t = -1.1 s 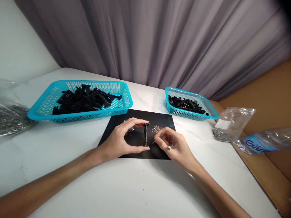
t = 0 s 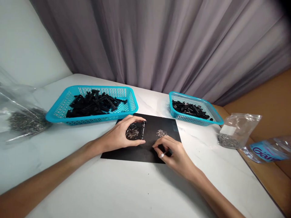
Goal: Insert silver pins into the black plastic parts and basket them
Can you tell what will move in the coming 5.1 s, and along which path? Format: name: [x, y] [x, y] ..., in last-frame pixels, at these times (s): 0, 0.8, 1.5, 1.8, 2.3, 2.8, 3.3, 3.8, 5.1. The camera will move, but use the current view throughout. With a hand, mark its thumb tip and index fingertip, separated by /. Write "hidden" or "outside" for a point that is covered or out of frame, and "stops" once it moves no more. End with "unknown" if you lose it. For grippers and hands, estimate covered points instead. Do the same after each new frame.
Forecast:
black plastic part: [143, 130] [133, 115] [134, 118] [136, 121] [141, 128] [142, 130] [144, 136] stops
left hand: [145, 141]/[146, 122] [138, 126]/[134, 106] [139, 129]/[136, 110] [140, 132]/[138, 112] [142, 137]/[146, 118] [141, 137]/[147, 121] [142, 140]/[148, 127] [144, 144]/[147, 126] [141, 140]/[145, 127]
right hand: [159, 148]/[155, 150] [143, 146]/[137, 139] [133, 157]/[127, 148] [137, 153]/[130, 153] [151, 136]/[149, 133] [143, 141]/[142, 142] [143, 146]/[146, 145] [154, 143]/[145, 141] [143, 142]/[144, 138]

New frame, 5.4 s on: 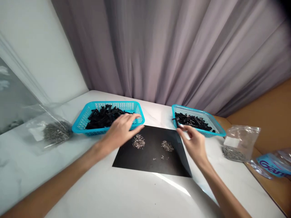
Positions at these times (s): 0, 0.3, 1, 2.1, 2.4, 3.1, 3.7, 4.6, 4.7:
black plastic part: hidden hidden [142, 102] [153, 144] [149, 147] [157, 152] [159, 156] stops
left hand: [141, 126]/[140, 118] [128, 110]/[128, 109] [146, 105]/[141, 96] [155, 136]/[155, 139] [158, 145]/[158, 142] [163, 167]/[161, 143] [165, 169]/[162, 148] [163, 165]/[162, 143] [162, 167]/[162, 143]
right hand: [179, 128]/[180, 128] [198, 119]/[201, 118] [159, 162]/[152, 160] [167, 147]/[166, 149] [166, 150]/[165, 150] [167, 146]/[167, 148] [167, 148]/[162, 148] [170, 153]/[158, 147] [170, 151]/[158, 147]

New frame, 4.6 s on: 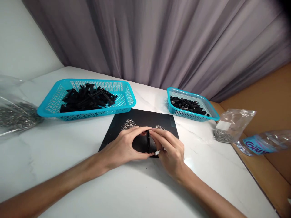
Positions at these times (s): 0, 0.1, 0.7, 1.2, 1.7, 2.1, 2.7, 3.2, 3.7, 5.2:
black plastic part: [148, 142] [147, 142] [148, 145] [147, 146] [148, 145] [149, 145] [131, 112] [135, 119] [138, 126] [140, 126]
left hand: [152, 152]/[152, 129] [152, 153]/[152, 129] [148, 155]/[153, 134] [149, 157]/[151, 135] [149, 157]/[151, 135] [150, 156]/[153, 135] [140, 121]/[134, 107] [144, 129]/[137, 112] [142, 137]/[142, 116] [148, 138]/[145, 115]
right hand: [161, 139]/[148, 134] [160, 137]/[148, 134] [153, 135]/[154, 136] [162, 135]/[154, 137] [158, 138]/[150, 136] [160, 139]/[149, 136] [144, 140]/[140, 131] [145, 140]/[141, 135] [150, 135]/[145, 137] [151, 136]/[148, 136]

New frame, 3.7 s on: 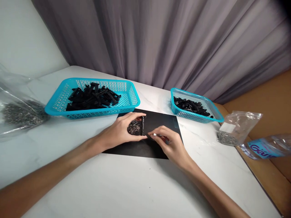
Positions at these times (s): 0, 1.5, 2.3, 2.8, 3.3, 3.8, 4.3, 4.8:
black plastic part: [142, 126] [145, 125] [148, 129] [150, 133] [149, 135] [149, 137] [149, 136] [148, 134]
left hand: [146, 137]/[146, 116] [152, 138]/[149, 115] [155, 138]/[153, 124] [152, 146]/[155, 122] [149, 146]/[155, 123] [148, 143]/[156, 127] [150, 144]/[154, 126] [146, 141]/[152, 123]
right hand: [154, 135]/[149, 136] [155, 136]/[152, 136] [159, 143]/[155, 143] [159, 140]/[157, 143] [157, 146]/[151, 149] [152, 149]/[151, 151] [157, 148]/[153, 148] [153, 147]/[154, 147]

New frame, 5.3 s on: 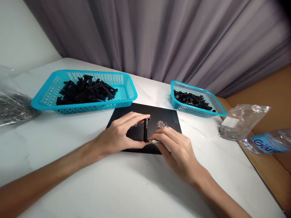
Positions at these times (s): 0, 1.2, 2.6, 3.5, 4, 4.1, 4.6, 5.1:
black plastic part: [145, 130] [149, 139] [147, 131] [147, 134] [146, 133] [146, 132] [145, 135] [144, 134]
left hand: [146, 138]/[151, 117] [147, 142]/[159, 127] [148, 140]/[155, 117] [148, 142]/[153, 121] [147, 140]/[153, 119] [147, 139]/[154, 120] [147, 138]/[154, 122] [146, 140]/[154, 126]
right hand: [157, 139]/[151, 141] [148, 148]/[151, 148] [155, 147]/[149, 143] [158, 147]/[152, 145] [157, 148]/[150, 145] [157, 148]/[149, 144] [155, 148]/[145, 147] [154, 147]/[144, 148]

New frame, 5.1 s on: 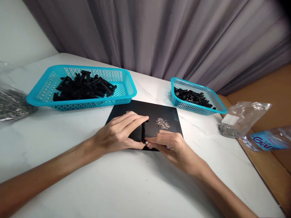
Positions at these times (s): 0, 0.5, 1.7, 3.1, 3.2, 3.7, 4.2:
black plastic part: hidden hidden hidden [115, 61] [124, 74] [141, 123] [149, 128]
left hand: [145, 137]/[153, 123] [146, 136]/[152, 117] [164, 82]/[165, 77] [119, 63]/[117, 56] [131, 77]/[129, 62] [147, 131]/[148, 107] [154, 145]/[154, 116]
right hand: [153, 144]/[143, 145] [167, 133]/[163, 133] [168, 130]/[169, 136] [164, 130]/[164, 135] [166, 130]/[161, 132] stops

